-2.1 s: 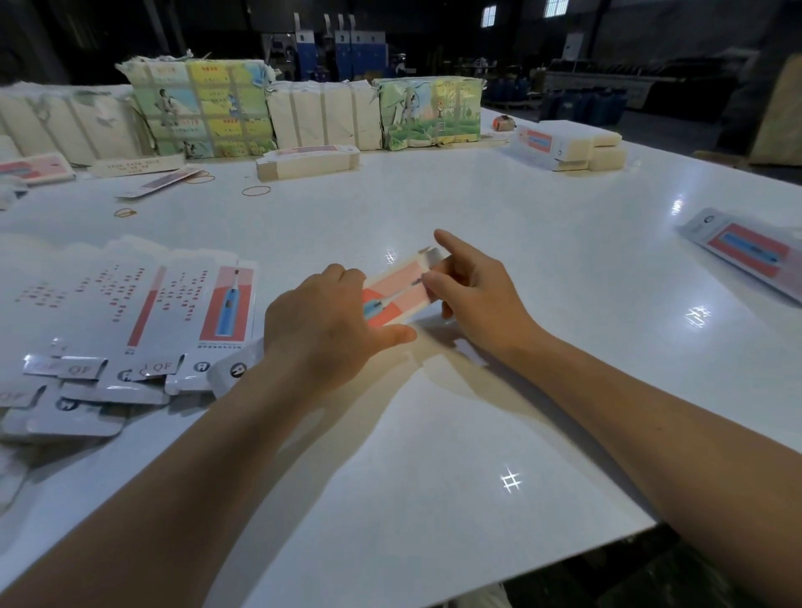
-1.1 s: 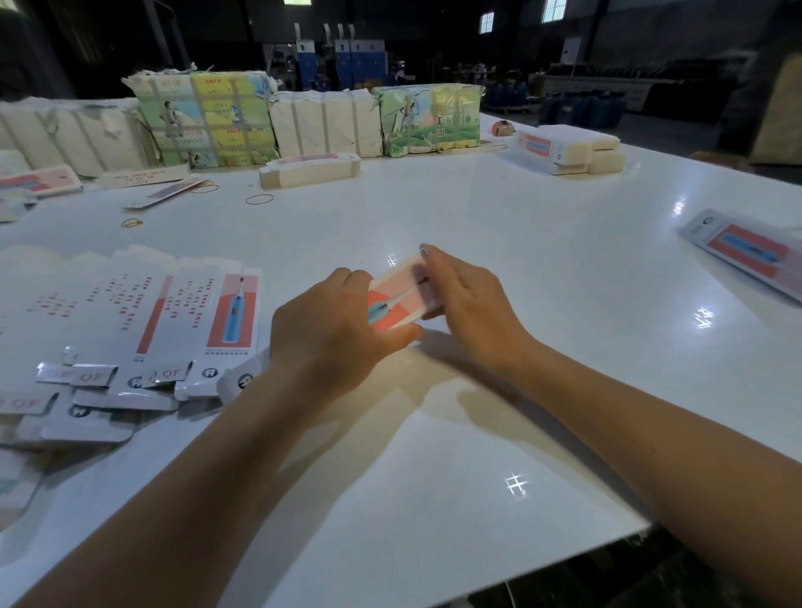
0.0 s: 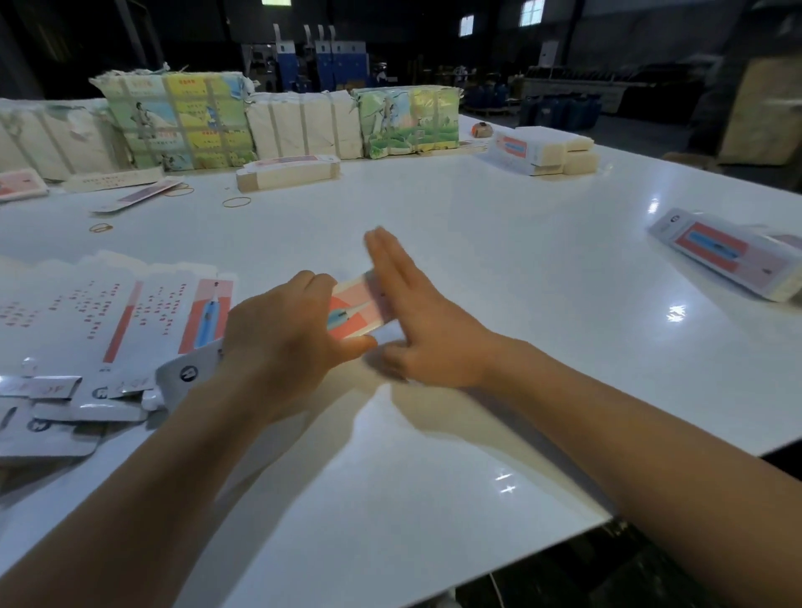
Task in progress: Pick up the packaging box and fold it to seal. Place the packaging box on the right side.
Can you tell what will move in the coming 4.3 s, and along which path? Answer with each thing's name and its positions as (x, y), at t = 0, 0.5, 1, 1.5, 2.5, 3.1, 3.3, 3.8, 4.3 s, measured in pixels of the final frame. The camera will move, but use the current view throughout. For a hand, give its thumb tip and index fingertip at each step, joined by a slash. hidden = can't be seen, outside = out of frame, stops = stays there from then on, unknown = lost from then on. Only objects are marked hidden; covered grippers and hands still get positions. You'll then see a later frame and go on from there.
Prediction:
white and pink toothbrush box: (332, 320) (653, 114) (688, 239) stops
white and pink toothbrush box: (200, 320) (200, 320) (200, 320) (200, 320) (217, 321) (289, 284) (322, 331) (329, 328) (311, 305)
right hand: (369, 345)/(365, 233) (660, 174)/(678, 141) outside (373, 304)/(357, 299) (381, 313)/(369, 318) (403, 303)/(382, 301) (407, 307)/(404, 312) (410, 285)/(398, 258) (432, 249)/(418, 246)

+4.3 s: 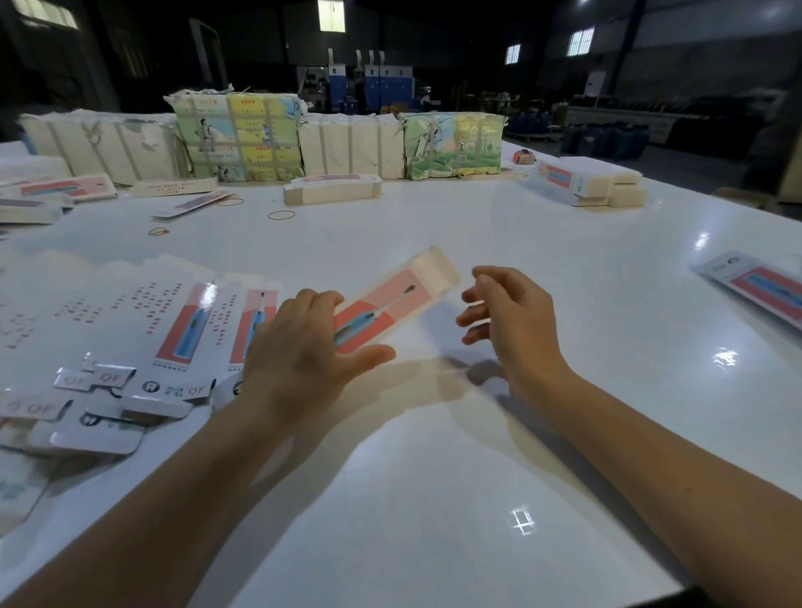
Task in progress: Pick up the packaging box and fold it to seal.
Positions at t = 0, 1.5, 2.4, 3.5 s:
white and pink toothbrush box: (357, 326) (367, 341) (372, 346) (369, 331)
left hand: (386, 347)/(349, 304) (401, 358)/(363, 316) (419, 355)/(374, 314) (412, 328)/(362, 293)
right hand: (481, 278)/(467, 274) (437, 295)/(500, 242) (443, 299)/(407, 303) (427, 305)/(406, 317)

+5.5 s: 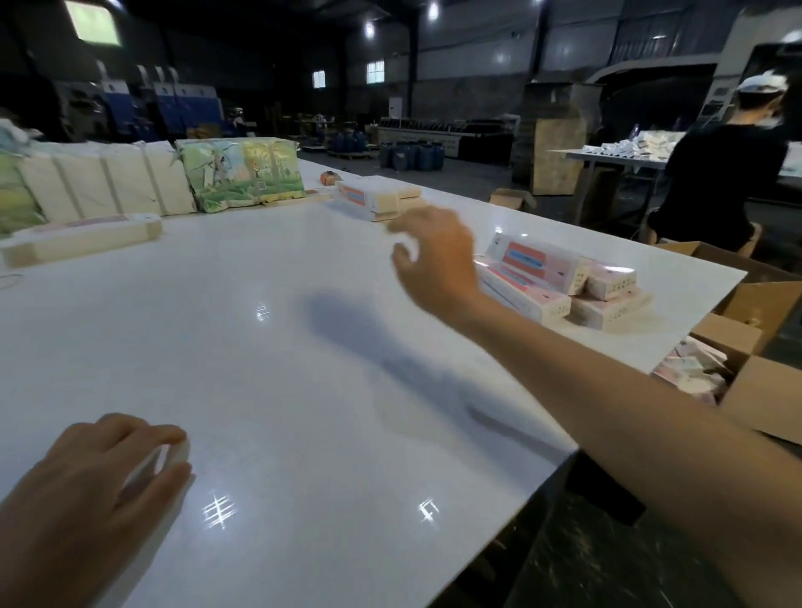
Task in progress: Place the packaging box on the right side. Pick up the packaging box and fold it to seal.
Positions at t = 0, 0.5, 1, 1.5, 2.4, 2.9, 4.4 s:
white and pink toothbrush box: outside outside outside outside (44, 527) (94, 480) (47, 479)
left hand: (161, 489)/(166, 447) (179, 448)/(183, 424) outside outside (78, 427)/(83, 436) (170, 494)/(133, 385) (153, 460)/(113, 420)
right hand: (397, 242)/(387, 223) (215, 405)/(209, 406) (222, 401)/(213, 407) (226, 402)/(216, 407) (234, 348)/(214, 380) (243, 379)/(241, 381) (212, 381)/(202, 349)

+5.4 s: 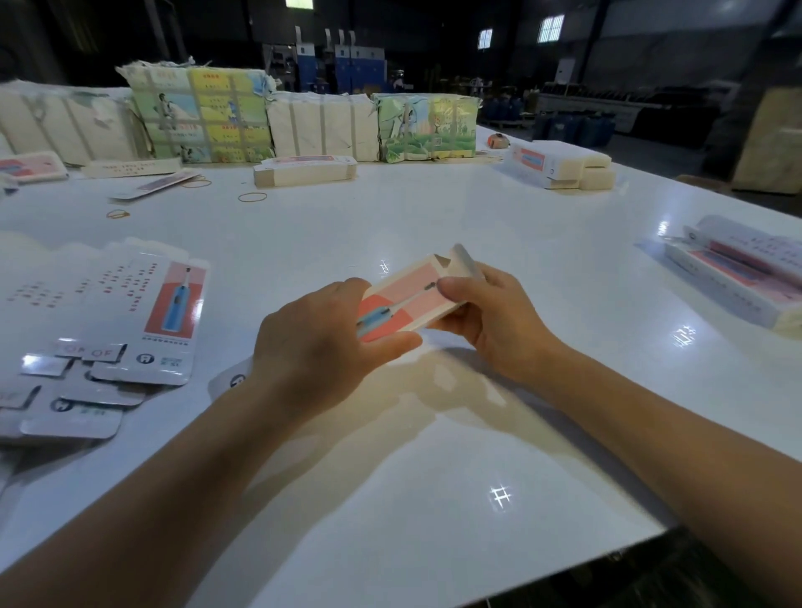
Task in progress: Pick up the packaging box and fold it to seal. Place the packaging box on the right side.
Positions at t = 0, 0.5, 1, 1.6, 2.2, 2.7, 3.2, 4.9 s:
white and pink toothbrush box: (371, 320) (372, 324) (364, 319) (368, 320) (372, 314) (366, 312) (363, 318) (733, 222)
left hand: (417, 333)/(374, 300) (417, 334)/(367, 293) (415, 332)/(369, 275) (419, 331)/(371, 277) (418, 317)/(365, 280) (410, 311)/(358, 283) (409, 330)/(357, 289) (394, 358)/(392, 347)
right hand: (434, 286)/(425, 278) (434, 284)/(417, 279) (447, 274)/(415, 277) (440, 274)/(425, 291) (436, 272)/(420, 274) (440, 275)/(416, 279) (403, 322)/(418, 234) (534, 223)/(515, 213)

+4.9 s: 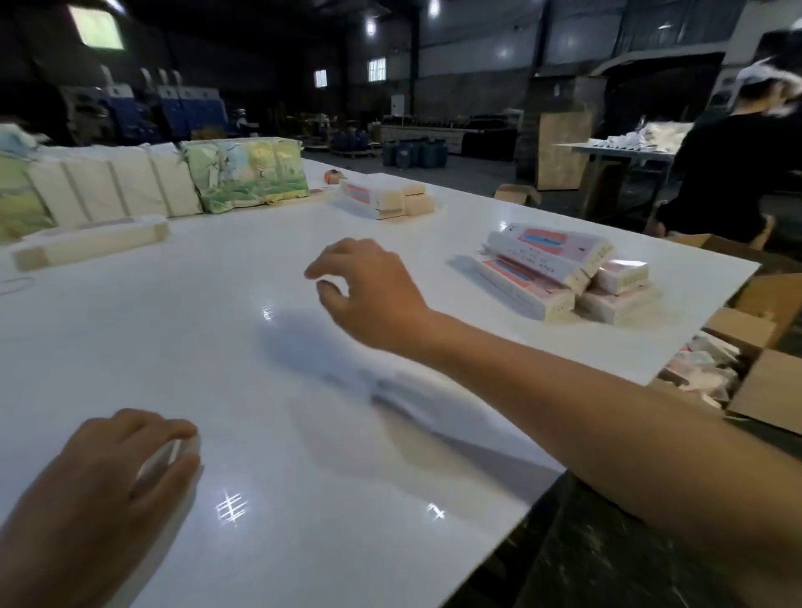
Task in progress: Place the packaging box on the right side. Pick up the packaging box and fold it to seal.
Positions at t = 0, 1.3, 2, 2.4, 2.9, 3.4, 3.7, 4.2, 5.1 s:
white and pink toothbrush box: hidden outside outside (91, 464) (79, 474) (100, 450) outside (51, 446) (81, 451)
left hand: (191, 466)/(196, 448) outside outside (111, 405)/(122, 427) (114, 410)/(112, 428) (199, 452)/(149, 385) (149, 424)/(97, 381) (182, 435)/(123, 390) (203, 434)/(139, 390)
right hand: (322, 278)/(305, 269) (241, 407)/(231, 419) (239, 401)/(223, 402) (234, 403)/(201, 389) (255, 352)/(245, 377) (260, 366)/(237, 374) (281, 315)/(271, 322) (228, 355)/(225, 373) (240, 361)/(221, 381)

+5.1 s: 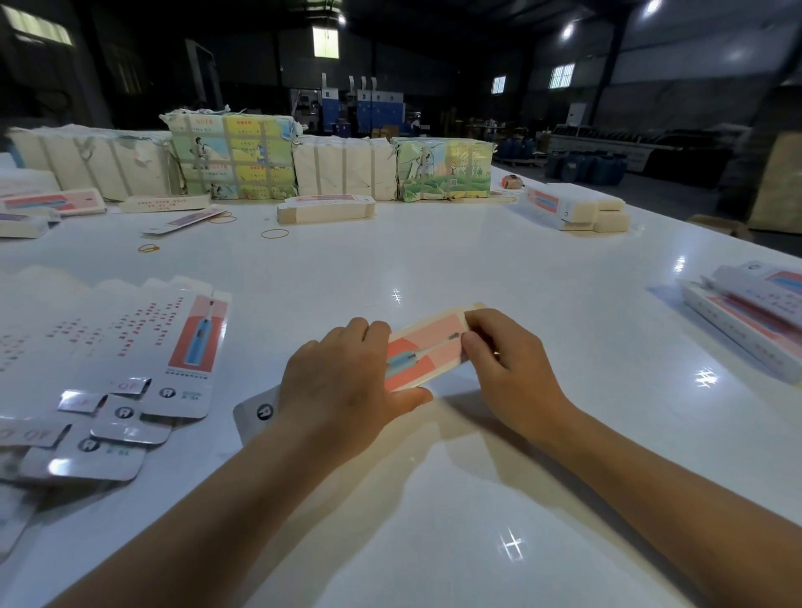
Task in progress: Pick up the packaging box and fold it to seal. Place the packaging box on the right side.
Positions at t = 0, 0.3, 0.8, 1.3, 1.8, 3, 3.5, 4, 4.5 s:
white and pink toothbrush box: (395, 362) (395, 357) (404, 365) (397, 363) (406, 361) (412, 354) outside outside hidden
left hand: (434, 382)/(389, 331) (438, 376)/(386, 336) (447, 386)/(396, 335) (450, 377)/(397, 322) (458, 368)/(400, 340) (426, 374)/(392, 312) (430, 403)/(429, 372) (430, 395)/(425, 384) (424, 382)/(420, 366)
right hand: (467, 331)/(452, 343) (463, 317)/(492, 279) (472, 327)/(453, 324) (479, 304)/(445, 313) (483, 315)/(454, 323) (453, 378)/(434, 317) outside (697, 236)/(681, 218) (446, 354)/(434, 352)

